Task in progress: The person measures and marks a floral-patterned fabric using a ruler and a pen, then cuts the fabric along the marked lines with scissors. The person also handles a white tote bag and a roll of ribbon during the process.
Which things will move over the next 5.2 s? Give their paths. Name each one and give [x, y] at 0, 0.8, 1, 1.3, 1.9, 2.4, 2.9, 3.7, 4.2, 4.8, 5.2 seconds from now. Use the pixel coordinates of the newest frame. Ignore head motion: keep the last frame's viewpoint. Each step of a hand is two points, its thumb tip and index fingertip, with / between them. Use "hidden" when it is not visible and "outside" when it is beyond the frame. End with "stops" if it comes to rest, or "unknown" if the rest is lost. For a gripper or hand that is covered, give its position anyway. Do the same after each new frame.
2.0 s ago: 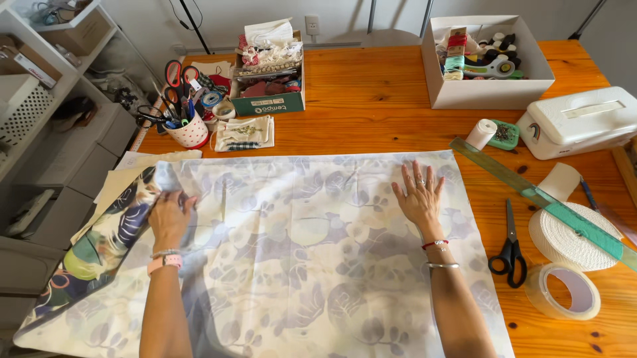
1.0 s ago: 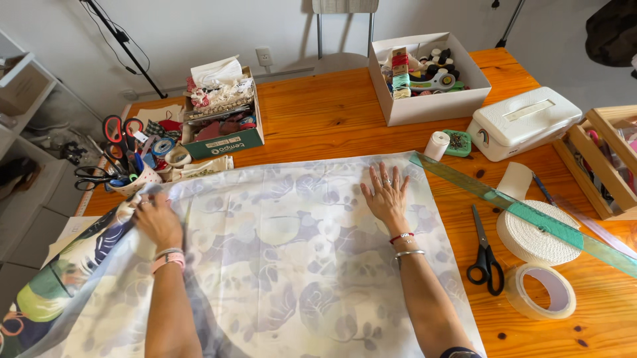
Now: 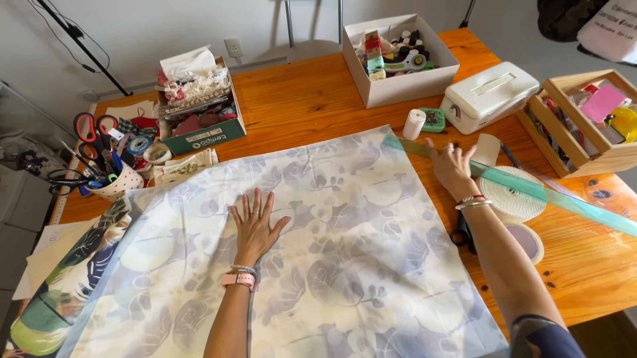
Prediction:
long green transparent ruler: [503, 179] [387, 204] [388, 207] [387, 207] [394, 202] [412, 192] [419, 207] [407, 163] [395, 146] stops
blue pen: [510, 155] [510, 155] [510, 155] [510, 155] [510, 155] [534, 165] [460, 204] [442, 150] [429, 132] [453, 143] [459, 148]
black-handled scissors: [462, 231] [462, 231] [462, 231] [464, 206] [536, 226] [536, 236] stops
roll of white ribbon: [512, 193] [512, 193] [512, 193] [512, 193] [584, 202] [569, 210] stops
roll of clear packing tape: [522, 245] [522, 245] [522, 245] [522, 245] [594, 258] [585, 262] stops
left hand: [289, 219]/[272, 194] [265, 212]/[268, 198] [284, 227]/[284, 205] [290, 232]/[287, 204] [282, 222]/[287, 204] [307, 218]/[285, 198] [318, 241]/[305, 220] [310, 191]/[306, 179] [312, 181]/[299, 171] [307, 177]/[298, 167] [306, 179]/[300, 173]
right hand: [435, 161]/[428, 147] [319, 231]/[320, 202] [317, 231]/[326, 197] [441, 215]/[453, 193] [521, 229]/[525, 206] [508, 147]/[508, 144] [430, 202]/[427, 190] [427, 140]/[432, 134] [413, 123]/[419, 103] [423, 141]/[434, 129] [432, 142]/[442, 132]

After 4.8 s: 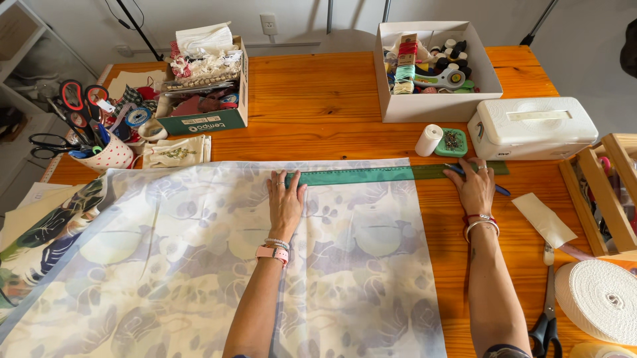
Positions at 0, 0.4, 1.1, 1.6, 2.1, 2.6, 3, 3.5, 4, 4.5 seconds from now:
long green transparent ruler: [396, 174] [396, 177] [401, 177] [401, 177] [401, 177] [398, 171] [400, 168] [415, 175] [391, 300] [407, 301]
blue pen: [478, 179] [484, 187] [488, 187] [490, 186] [432, 197] [429, 163] [428, 160] [431, 167] [415, 301] [437, 315]
left hand: [306, 184]/[299, 171] [305, 185]/[301, 177] [329, 202]/[322, 181] [283, 191]/[289, 172] [342, 307]/[344, 268] [293, 242]/[292, 213] [274, 222]/[286, 206] [279, 217]/[285, 205] [346, 216]/[347, 198] [393, 211]/[391, 188]
right hand: [444, 170]/[459, 158] [454, 173]/[468, 164] [467, 172]/[475, 165] [474, 170]/[481, 162] [414, 194]/[409, 176] [405, 178]/[406, 159] [405, 177]/[405, 154] [412, 171]/[410, 165] [396, 287]/[394, 290] [406, 295]/[420, 280]

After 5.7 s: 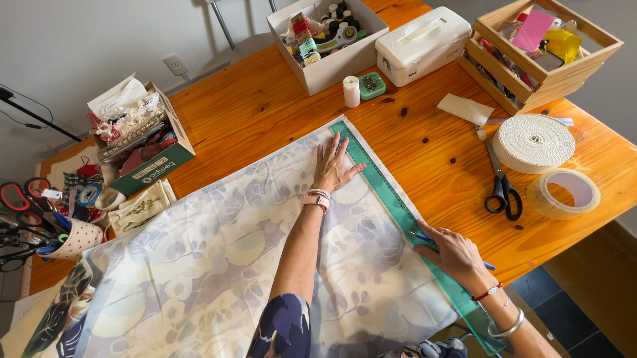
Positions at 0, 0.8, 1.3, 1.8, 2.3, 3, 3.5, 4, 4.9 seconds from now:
long green transparent ruler: [410, 227] [405, 224] [397, 215] [395, 215] [396, 217] [409, 222] [413, 228] [411, 225] [399, 209]
blue pen: [451, 250] [425, 185] [410, 240] [409, 251] [414, 253] [421, 246] [462, 246] [437, 175] [372, 111]
right hand: [419, 247]/[419, 219] [425, 176]/[412, 149] [393, 226]/[392, 221] [393, 243]/[392, 234] [397, 244]/[400, 236] [405, 241]/[406, 230] [435, 235]/[434, 222] [410, 165]/[402, 154] [351, 116]/[351, 113]

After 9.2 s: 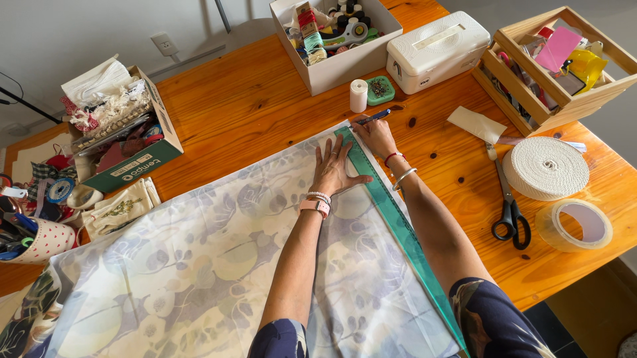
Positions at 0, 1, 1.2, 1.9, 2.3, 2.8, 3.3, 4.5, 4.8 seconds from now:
long green transparent ruler: [402, 236] [411, 245] [411, 245] [411, 244] [413, 246] [413, 246] [407, 235] [403, 233] [414, 245]
blue pen: [371, 119] [392, 146] [404, 164] [438, 211] [440, 210] [424, 192] [372, 118] [366, 114] [394, 144]
right hand: [351, 125]/[351, 122] [372, 159]/[381, 164] [382, 179]/[395, 183] [415, 223]/[423, 228] [415, 224]/[422, 227] [403, 206]/[407, 207] [358, 134]/[360, 133] [352, 125]/[353, 124] [373, 159]/[378, 161]

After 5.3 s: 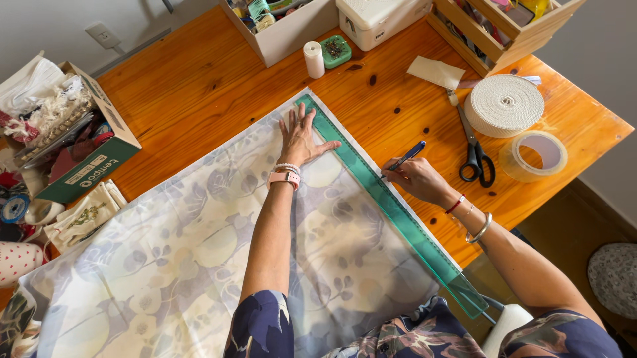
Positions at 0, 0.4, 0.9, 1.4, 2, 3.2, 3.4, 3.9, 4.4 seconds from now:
long green transparent ruler: [385, 199] [386, 199] [387, 200] [386, 201] [388, 210] [313, 103] [313, 98] [317, 97] [325, 89]
blue pen: [404, 159] [408, 162] [399, 156] [393, 188] [411, 241] [348, 102] [348, 99] [349, 97] [352, 92]
left hand: [341, 145]/[313, 110] [343, 144]/[314, 110] [342, 144]/[314, 110] [341, 145]/[312, 112] [313, 194]/[301, 161] [253, 156]/[247, 141] [251, 157]/[249, 144] [254, 160]/[254, 144] [259, 162]/[265, 138]
right hand: [382, 176]/[384, 175] [385, 178]/[390, 181] [381, 175]/[384, 175] [378, 178]/[372, 173] [405, 228]/[399, 223] [328, 97]/[332, 88] [334, 88]/[334, 83] [340, 84]/[339, 78] [350, 81]/[350, 73]

